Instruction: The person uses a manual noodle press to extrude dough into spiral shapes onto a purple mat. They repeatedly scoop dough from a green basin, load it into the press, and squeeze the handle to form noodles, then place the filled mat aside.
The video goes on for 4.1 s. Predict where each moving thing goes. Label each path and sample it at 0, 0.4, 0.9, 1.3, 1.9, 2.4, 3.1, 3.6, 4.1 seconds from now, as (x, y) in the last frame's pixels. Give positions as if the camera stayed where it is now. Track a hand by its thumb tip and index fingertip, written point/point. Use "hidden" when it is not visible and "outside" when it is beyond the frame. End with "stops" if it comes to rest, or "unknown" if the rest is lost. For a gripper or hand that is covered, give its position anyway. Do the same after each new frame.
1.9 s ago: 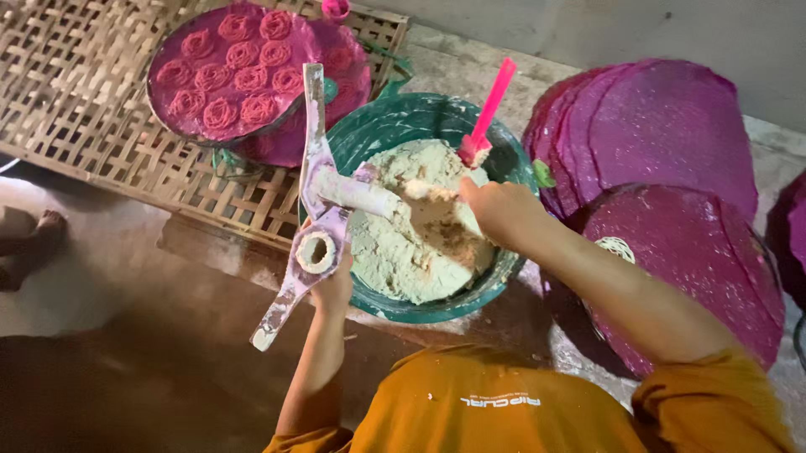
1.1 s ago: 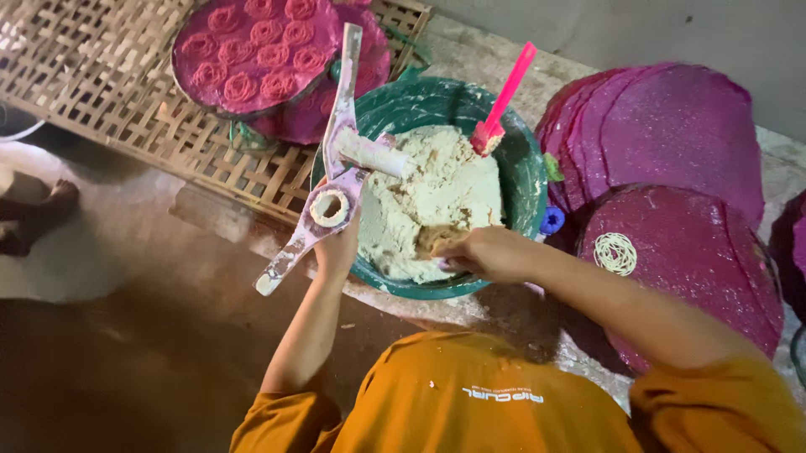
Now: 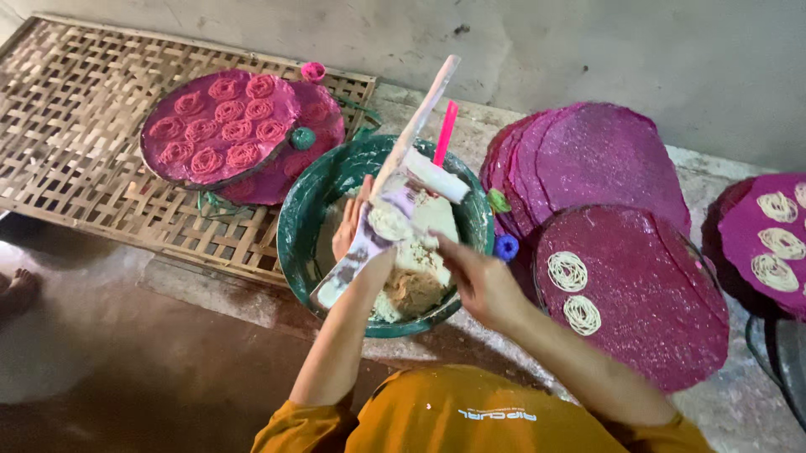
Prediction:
manual noodle press: (385, 211) (391, 202) (384, 210) (399, 259) (344, 223) (551, 280) (632, 330) (685, 367) (633, 337)
flat dough scooping stick: (424, 238) (426, 230) (420, 220) (418, 269) (433, 252) (417, 253) stops
left hand: (391, 221)/(364, 180) (401, 217)/(368, 167) (411, 228)/(394, 200) (403, 276)/(409, 258) (350, 241)/(345, 216) (512, 326)/(522, 284) (625, 370)/(646, 346) (594, 248)/(645, 239) (557, 237)/(567, 254)
right hand: (446, 265)/(433, 232) (452, 254)/(439, 226) (466, 227)/(461, 223) (452, 283)/(447, 269) (480, 268)/(476, 259) (650, 254)/(567, 183) (693, 381)/(715, 323) (738, 399)/(675, 424) (677, 370)/(669, 420)

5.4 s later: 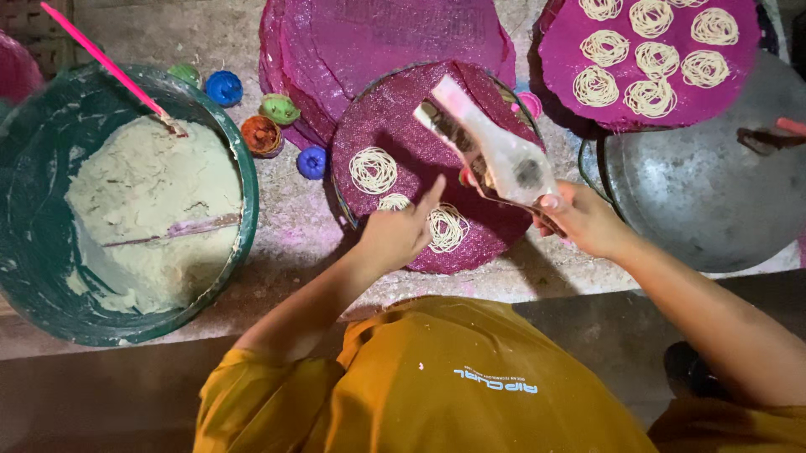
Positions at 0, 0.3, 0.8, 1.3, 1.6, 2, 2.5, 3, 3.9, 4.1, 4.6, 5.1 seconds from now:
manual noodle press: (506, 164) (474, 192) (440, 157) (446, 149) (451, 127) (470, 112) (426, 114) (411, 91) (413, 73) (431, 53) (373, 175) (310, 376)
left hand: (427, 225)/(436, 179) (352, 143)/(404, 116) (321, 87)/(350, 111) (334, 82)/(359, 102) (346, 66)/(380, 74) (415, 133)/(414, 133) (298, 51)/(341, 59) (292, 40)/(326, 64) (353, 52)/(389, 72) (401, 111)/(386, 64) (420, 196)/(414, 159) (253, 431)/(301, 385)
right hand: (547, 197)/(538, 216) (528, 214)/(510, 243) (479, 168)/(497, 201) (489, 160)/(509, 195) (489, 143)/(499, 161) (502, 137)/(504, 147) (471, 119)/(481, 158) (447, 99)/(463, 113) (448, 85)/(466, 98) (459, 76)/(470, 84) (442, 212)/(462, 157) (355, 371)/(371, 347)

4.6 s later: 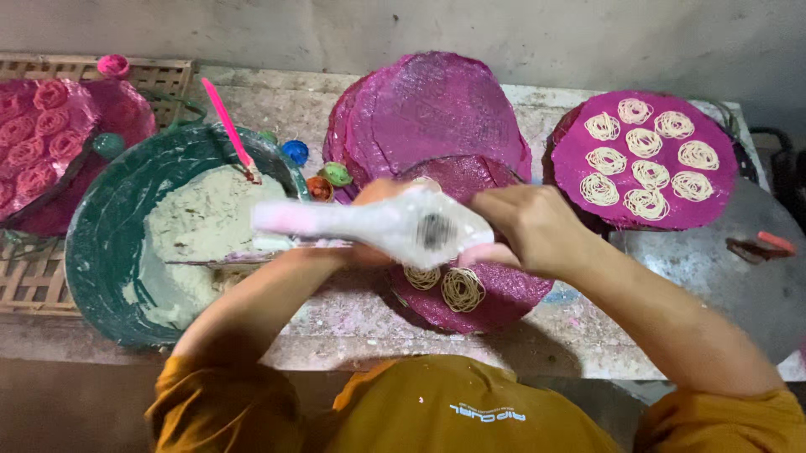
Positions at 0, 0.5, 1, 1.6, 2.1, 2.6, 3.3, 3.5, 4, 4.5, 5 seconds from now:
manual noodle press: (409, 229) (328, 402) (272, 286) (145, 258) (145, 265) (148, 262) (162, 260) (235, 258) (178, 242) (232, 234) (130, 241)
flat dough scooping stick: (227, 260) (227, 260) (254, 249) (278, 238) (268, 243) (239, 254) (267, 263) (269, 249) (244, 227) (265, 245) (268, 236)
left hand: (447, 252)/(445, 221) outside/(309, 421) (218, 344)/(268, 328) (180, 259)/(143, 241) (176, 270)/(143, 261) (180, 269)/(149, 259) (186, 253)/(155, 236) (260, 267)/(217, 226) (210, 249)/(158, 214) (211, 228)/(184, 191) (161, 252)/(151, 232)
right hand: (466, 267)/(486, 225) (381, 388)/(393, 376) (306, 186)/(297, 201) (291, 253)/(294, 236) (303, 256)/(298, 234) (270, 257)/(244, 245) (305, 254)/(292, 249) (296, 246)/(298, 239) (298, 242)/(274, 215) (289, 248)/(290, 242) (322, 242)/(316, 231)

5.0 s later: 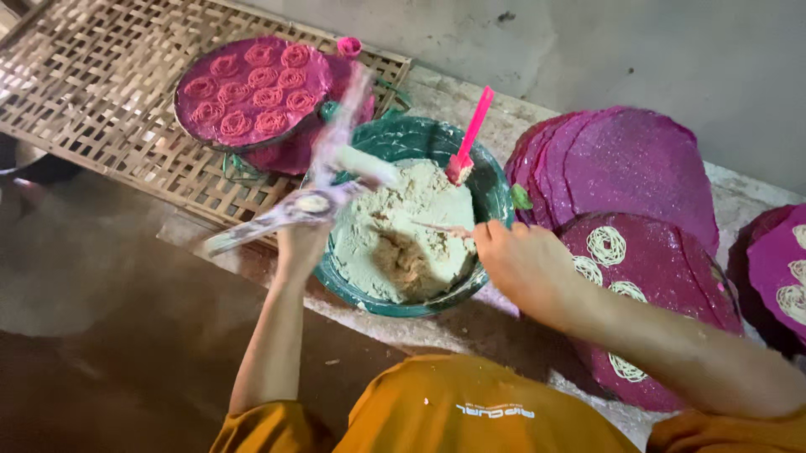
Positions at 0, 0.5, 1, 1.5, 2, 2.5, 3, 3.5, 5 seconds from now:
manual noodle press: (321, 191) (569, 298) (596, 363) (604, 332) (735, 355) (658, 336) (623, 321) (621, 315) (657, 304)
flat dough scooping stick: (445, 229) (427, 229) stops
round tray with dark purple mat: (645, 302) (645, 302) (645, 302) (645, 302) (592, 288) (623, 293) stops
left hand: (340, 209)/(336, 190) (512, 324)/(530, 286) (582, 374)/(597, 342) (567, 352)/(580, 315) (502, 305)/(484, 272) (588, 232)/(595, 214) (552, 226)/(571, 241) (547, 224)/(566, 240) (591, 210)/(607, 233)
right hand: (489, 252)/(483, 239) (625, 270)/(671, 198) (653, 419)/(676, 386) (639, 428)/(598, 370) (711, 438)/(685, 392) (707, 398)/(643, 393) (670, 361)/(653, 409) (665, 354)/(654, 398) (701, 339)/(680, 369)

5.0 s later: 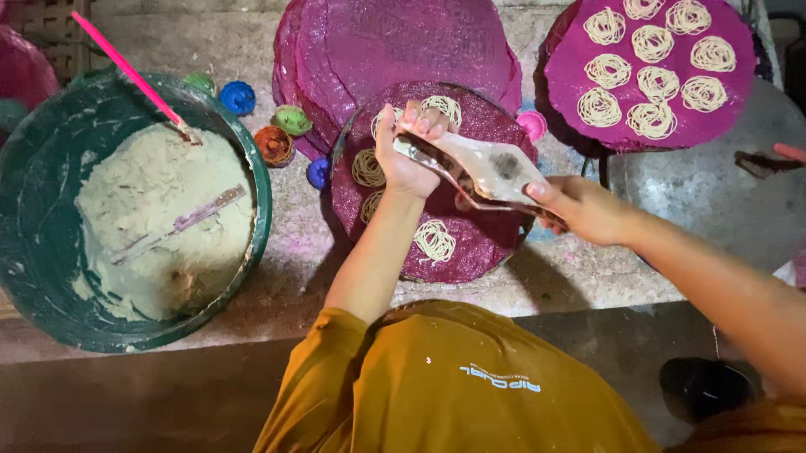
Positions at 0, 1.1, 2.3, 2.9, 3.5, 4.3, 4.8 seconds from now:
manual noodle press: (485, 172) (487, 153) (648, 203) (624, 193) (591, 189) (455, 225) (447, 206)
round tray with dark purple mat: (435, 186) (435, 186) (435, 186) (435, 186) (450, 164) (459, 183) (459, 183)
left hand: (383, 102)/(407, 122) (424, 118)/(454, 126) (438, 256)/(435, 227) (275, 263)/(266, 235) (414, 232)/(417, 219) (345, 149)/(391, 165) (344, 152)/(369, 174)
right hand: (533, 186)/(533, 217) (529, 172)/(527, 192) (660, 264)/(603, 235) (620, 238)/(588, 222) (540, 216)/(550, 213) (508, 225)/(506, 260) (484, 213)/(498, 233)

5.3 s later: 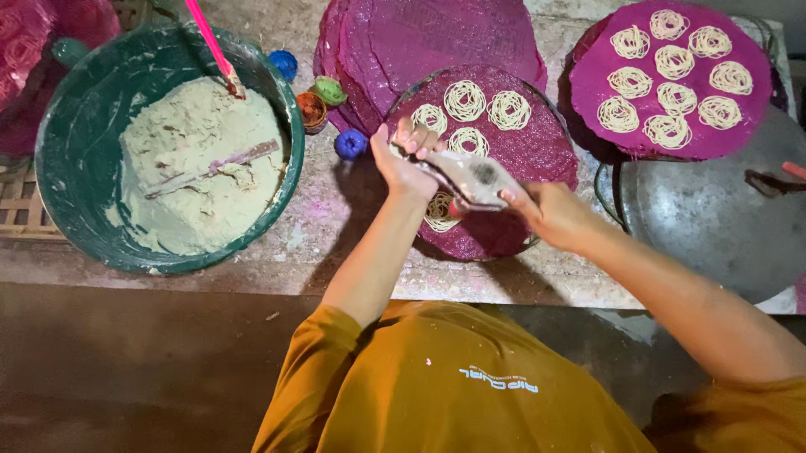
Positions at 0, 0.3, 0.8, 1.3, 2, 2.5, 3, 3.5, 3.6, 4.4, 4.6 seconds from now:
manual noodle press: (469, 179) (465, 161) (477, 142) (371, 250) (271, 271) (187, 163) (120, 189) (135, 192) (131, 190) (210, 178) (243, 158)
flat dough scooping stick: (213, 170) (213, 170) (213, 170) (213, 170) (213, 170) (213, 170) (239, 170) (238, 167) (237, 167) (235, 160) hidden
left hand: (382, 122)/(400, 142) (381, 110)/(424, 114) (429, 203)/(424, 155) (407, 306)/(424, 301) (187, 278)/(214, 255) (205, 218)/(212, 211) (161, 194)/(133, 187) (170, 199)/(142, 192) (172, 202)/(141, 191) (237, 185)/(191, 154) (269, 181)/(236, 141)
right hand: (502, 191)/(514, 205) (496, 181)/(497, 184) (507, 168)/(506, 184) (451, 274)/(455, 199) (381, 287)/(397, 250) (233, 98)/(213, 85) (292, 164)/(278, 156) (211, 175)/(212, 172) (236, 185)/(231, 178) (284, 148)/(275, 142) (271, 163)/(279, 159)

